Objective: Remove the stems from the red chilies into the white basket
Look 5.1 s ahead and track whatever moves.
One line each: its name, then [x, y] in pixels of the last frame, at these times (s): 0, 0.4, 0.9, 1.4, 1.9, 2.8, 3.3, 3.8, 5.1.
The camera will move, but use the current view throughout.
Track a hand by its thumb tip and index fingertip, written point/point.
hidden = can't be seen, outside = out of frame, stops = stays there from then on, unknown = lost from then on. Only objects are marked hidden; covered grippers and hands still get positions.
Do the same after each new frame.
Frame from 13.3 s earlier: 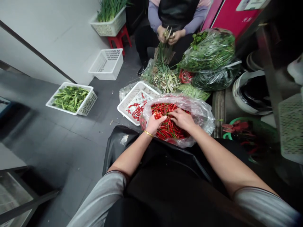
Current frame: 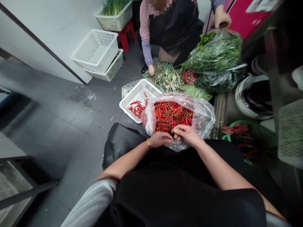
handful of red chilies: hidden hidden [171, 124] [159, 117] [172, 124] [170, 123] [169, 138] [162, 120] [171, 128]
left hand: [173, 141]/[172, 140] [163, 121]/[163, 125] [174, 119]/[172, 124] [164, 115]/[161, 119] [178, 128]/[174, 131] [178, 127]/[174, 127] [175, 130]/[170, 134] [171, 120]/[165, 125] [179, 134]/[173, 133]
right hand: [175, 127]/[174, 128] [184, 113]/[183, 113] [176, 120]/[175, 119] [176, 131]/[178, 128] [176, 120]/[179, 124] [175, 119]/[175, 122] [176, 125]/[178, 125] [180, 125]/[181, 127] [175, 125]/[177, 128]

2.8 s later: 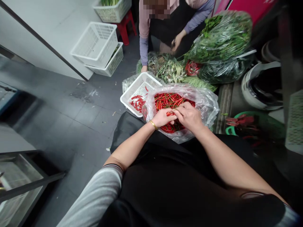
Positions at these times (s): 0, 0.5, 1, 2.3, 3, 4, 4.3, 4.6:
handful of red chilies: [170, 114] [170, 129] [163, 112] [172, 120] [165, 120] [168, 131] [163, 126] [160, 119]
left hand: [179, 118]/[174, 118] [175, 121]/[171, 126] [171, 112]/[165, 117] [180, 126]/[174, 125] [173, 115]/[170, 119] [175, 139]/[170, 136] [170, 126]/[166, 127] [169, 122]/[165, 120]
right hand: [175, 110]/[175, 114] [177, 117]/[179, 118] [182, 118]/[182, 119] [176, 117]/[178, 120] [185, 117]/[186, 118] [170, 130]/[177, 139] [172, 120]/[174, 123] [174, 116]/[174, 117]

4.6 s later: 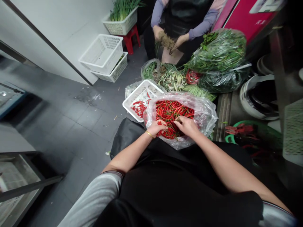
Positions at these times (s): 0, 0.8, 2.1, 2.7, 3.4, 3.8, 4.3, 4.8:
handful of red chilies: [160, 124] [139, 101] hidden hidden hidden hidden hidden hidden
handful of red chilies: hidden hidden [163, 125] [167, 131] [172, 139] [174, 144] [183, 160] [174, 125]
left hand: [169, 128]/[165, 125] [144, 91]/[140, 91] [168, 125]/[168, 125] [172, 133]/[171, 133] [175, 143]/[172, 143] [178, 150]/[174, 151] [184, 161]/[175, 160] [182, 130]/[174, 129]
right hand: [174, 122]/[174, 123] [178, 117]/[180, 118] [174, 126]/[173, 125] [181, 117]/[185, 119] [177, 139]/[182, 145] [180, 138]/[182, 147] [185, 131]/[189, 137] [182, 124]/[186, 129]

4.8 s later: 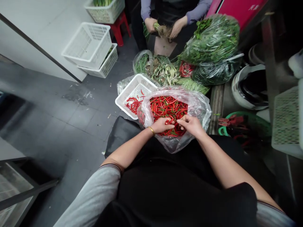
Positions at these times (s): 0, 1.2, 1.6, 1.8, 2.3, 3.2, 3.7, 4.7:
handful of red chilies: [169, 122] [161, 125] [159, 118] [164, 121] [164, 124] [164, 128] [167, 127] [156, 118]
left hand: [177, 127]/[169, 126] [166, 127]/[160, 127] [165, 122]/[165, 119] [172, 124]/[168, 124] [171, 122]/[169, 126] [173, 129]/[170, 131] [175, 132]/[168, 131] [167, 118]/[159, 121]
right hand: [177, 120]/[181, 125] [167, 118]/[168, 119] [172, 115]/[174, 118] [171, 116]/[176, 121] [170, 120]/[172, 125] [176, 112]/[176, 109] [171, 124]/[172, 128] [186, 108]/[186, 107]

